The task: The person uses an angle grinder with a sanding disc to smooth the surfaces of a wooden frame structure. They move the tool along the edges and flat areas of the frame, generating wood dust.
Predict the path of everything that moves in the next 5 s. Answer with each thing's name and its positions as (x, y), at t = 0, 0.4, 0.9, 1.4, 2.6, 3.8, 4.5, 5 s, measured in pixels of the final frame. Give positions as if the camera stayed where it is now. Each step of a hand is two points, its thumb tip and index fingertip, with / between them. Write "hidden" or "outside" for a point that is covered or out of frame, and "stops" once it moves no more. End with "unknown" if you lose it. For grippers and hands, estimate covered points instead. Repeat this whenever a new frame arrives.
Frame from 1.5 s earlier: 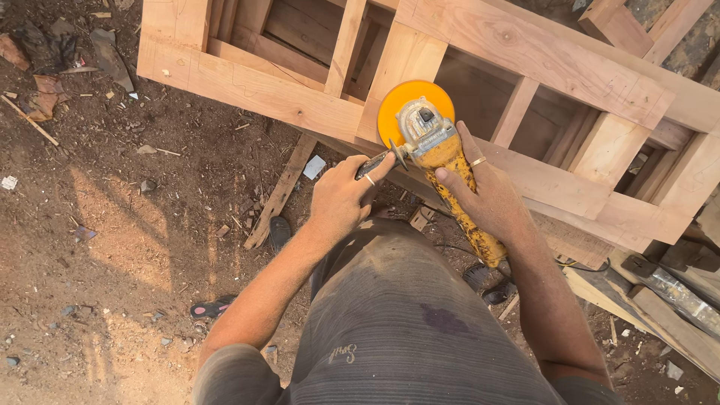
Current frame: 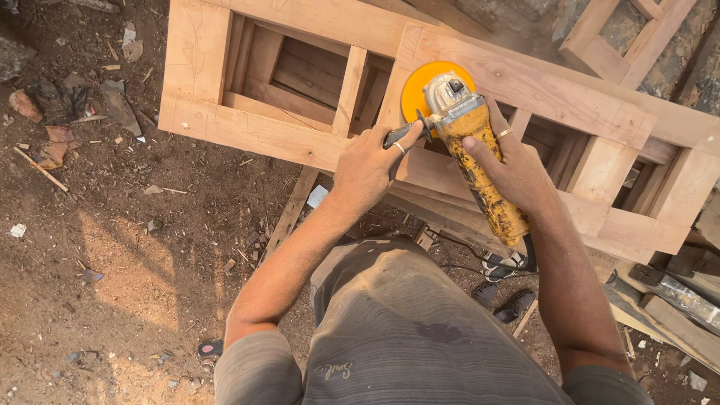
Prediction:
yellow angle grinder with sanding disc: (466, 130) (477, 122) (523, 141) (501, 107) (620, 199) (673, 241) (546, 134) (645, 185)
left hand: (393, 155)/(419, 122) (401, 150)/(431, 116) (446, 154)/(481, 127) (431, 121)/(459, 94) (543, 192)/(588, 175) (596, 216)/(646, 205) (481, 145)/(507, 121) (563, 181)/(607, 161)
right hand: (467, 140)/(492, 96) (477, 134)/(506, 97) (526, 152)/(555, 119) (499, 116)/(528, 77) (624, 207)/(651, 182) (680, 248)/(704, 234) (553, 148)/(579, 109) (645, 196)/(674, 165)

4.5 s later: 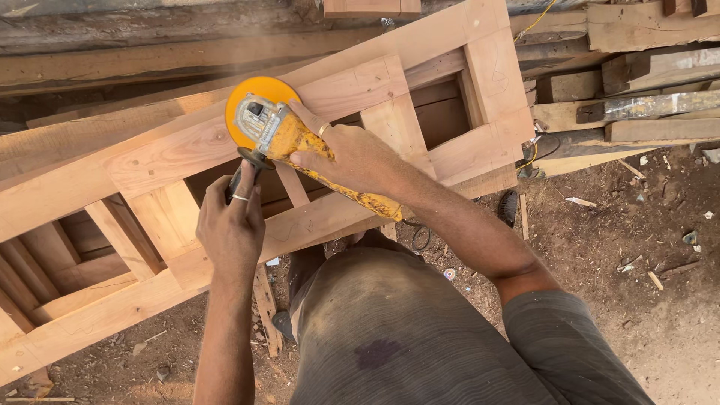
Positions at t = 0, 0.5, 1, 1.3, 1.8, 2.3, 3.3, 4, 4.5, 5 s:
yellow angle grinder with sanding disc: (294, 141) (411, 114) (447, 106) (464, 123) (466, 161) (432, 143) (315, 152) (344, 150) (415, 133) (444, 114)
left hand: (258, 189)/(250, 160) (353, 157)/(361, 122) (382, 149)/(399, 112) (396, 163)/(416, 125) (396, 193)/(422, 154) (366, 174)/(387, 142) (272, 200)/(265, 172) (298, 197)/(296, 169) (355, 181)/(369, 141) (383, 153)/(397, 117)
right hand: (296, 160)/(300, 96) (411, 130)/(426, 71) (448, 121)/(467, 68) (465, 135)/(484, 88) (465, 169)/(486, 125) (433, 156)/(454, 109) (317, 170)/(324, 109) (342, 168)/(353, 110) (419, 148)/(436, 94) (445, 125)/(465, 78)

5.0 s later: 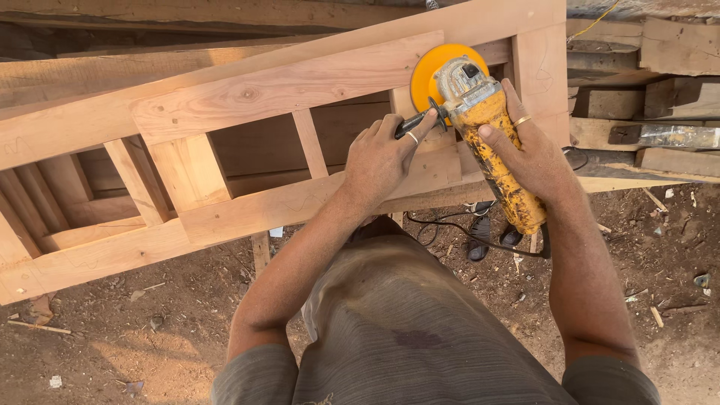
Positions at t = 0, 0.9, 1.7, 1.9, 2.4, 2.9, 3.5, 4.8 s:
yellow angle grinder with sanding disc: (483, 117) (288, 104) (418, 93) (433, 91) (471, 88) (498, 87) (512, 125) (405, 263)
left hand: (411, 145)/(434, 111) (249, 161)/(244, 129) (356, 142)/(368, 103) (369, 139)/(383, 100) (396, 137)/(418, 93) (426, 127)/(450, 87) (434, 159)/(466, 119) (352, 285)/(359, 260)
right hand: (482, 129)/(511, 83) (290, 124)/(296, 58) (419, 108)/(436, 50) (434, 106)/(454, 49) (469, 102)/(489, 47) (500, 101)/(523, 54) (517, 137)/(533, 95) (408, 263)/(427, 218)

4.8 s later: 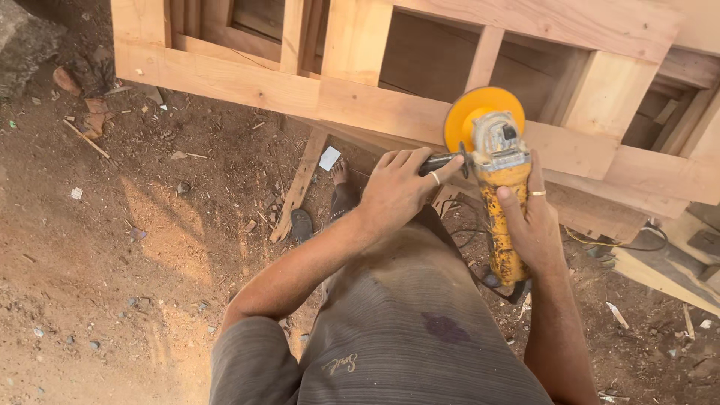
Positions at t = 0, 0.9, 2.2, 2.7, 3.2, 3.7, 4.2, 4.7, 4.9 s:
yellow angle grinder with sanding disc: (503, 182) (361, 160) (465, 175) (545, 199) (586, 201) (605, 214) (621, 217) (479, 173) (444, 168)
left hand: (431, 190)/(461, 158) (311, 214)/(309, 164) (382, 188)/(413, 159) (454, 201)/(499, 175) (490, 208)/(537, 181) (502, 214)/(560, 188) (513, 218)/(572, 188) (409, 191)/(426, 165) (381, 195)/(395, 167)
right hand: (504, 185)/(540, 148) (362, 172)/(382, 121) (457, 189)/(496, 148) (540, 212)/(581, 171) (582, 217)/(624, 182) (602, 228)/(645, 192) (618, 231)/(662, 198) (479, 192)/(508, 136) (453, 191)/(473, 131)

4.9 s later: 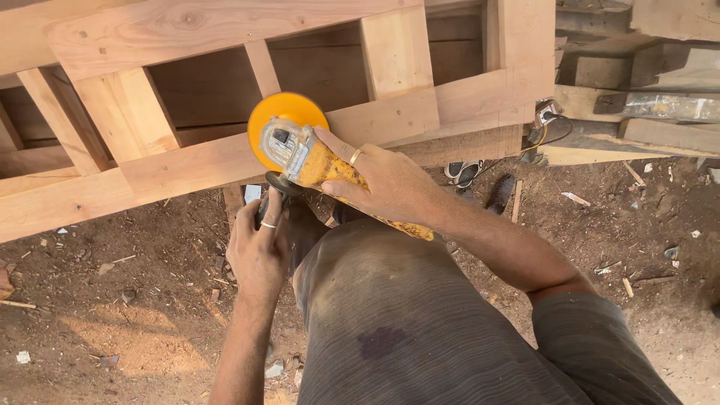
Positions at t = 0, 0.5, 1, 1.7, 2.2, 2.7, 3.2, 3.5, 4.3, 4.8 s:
yellow angle grinder with sanding disc: (321, 166) (446, 147) (471, 150) (519, 167) (403, 172) (268, 207) (404, 177) (441, 170) (502, 172) (433, 136)
left hand: (282, 215)/(277, 185) (378, 189)/(394, 153) (398, 194)/(418, 156) (438, 189)/(468, 154) (338, 209)/(352, 175) (236, 265)/(230, 232) (339, 214)/(355, 179) (368, 206)/(390, 171) (429, 200)/(458, 164) (364, 175)/(388, 134)
right hand: (329, 188)/(326, 123) (447, 166)/(468, 105) (472, 168)/(491, 110) (520, 179)/(548, 133) (406, 189)/(425, 132) (275, 231)/(270, 167) (404, 196)/(425, 141) (442, 188)/(465, 133) (506, 186)/(533, 145) (438, 149)/(453, 102)

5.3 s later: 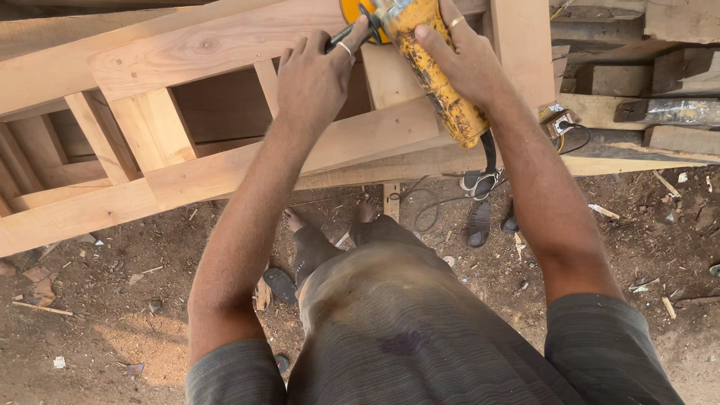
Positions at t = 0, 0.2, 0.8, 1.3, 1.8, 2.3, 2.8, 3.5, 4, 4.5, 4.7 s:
yellow angle grinder with sanding disc: (415, 25) (399, 20) (438, 44) (440, 119) (437, 190) (435, 182) (434, 35) (461, 146) (455, 190) (464, 187) (444, 181)
left hand: (347, 59)/(361, 15) (335, 61)/(347, 17) (374, 82)/(394, 41) (376, 156)/(395, 119) (371, 227)/(394, 193) (366, 216)/(393, 180) (369, 64)/(388, 26) (389, 170)/(416, 136) (387, 216)/(412, 187) (393, 210)/(421, 177) (370, 207)/(398, 171)
right hand: (422, 37)/outside (406, 33)/outside (449, 53)/(467, 6) (447, 129)/(462, 83) (445, 205)/(458, 160) (439, 192)/(456, 148) (441, 46)/(460, 2) (464, 152)/(484, 113) (460, 200)/(477, 161) (470, 200)/(491, 167) (447, 192)/(469, 152)

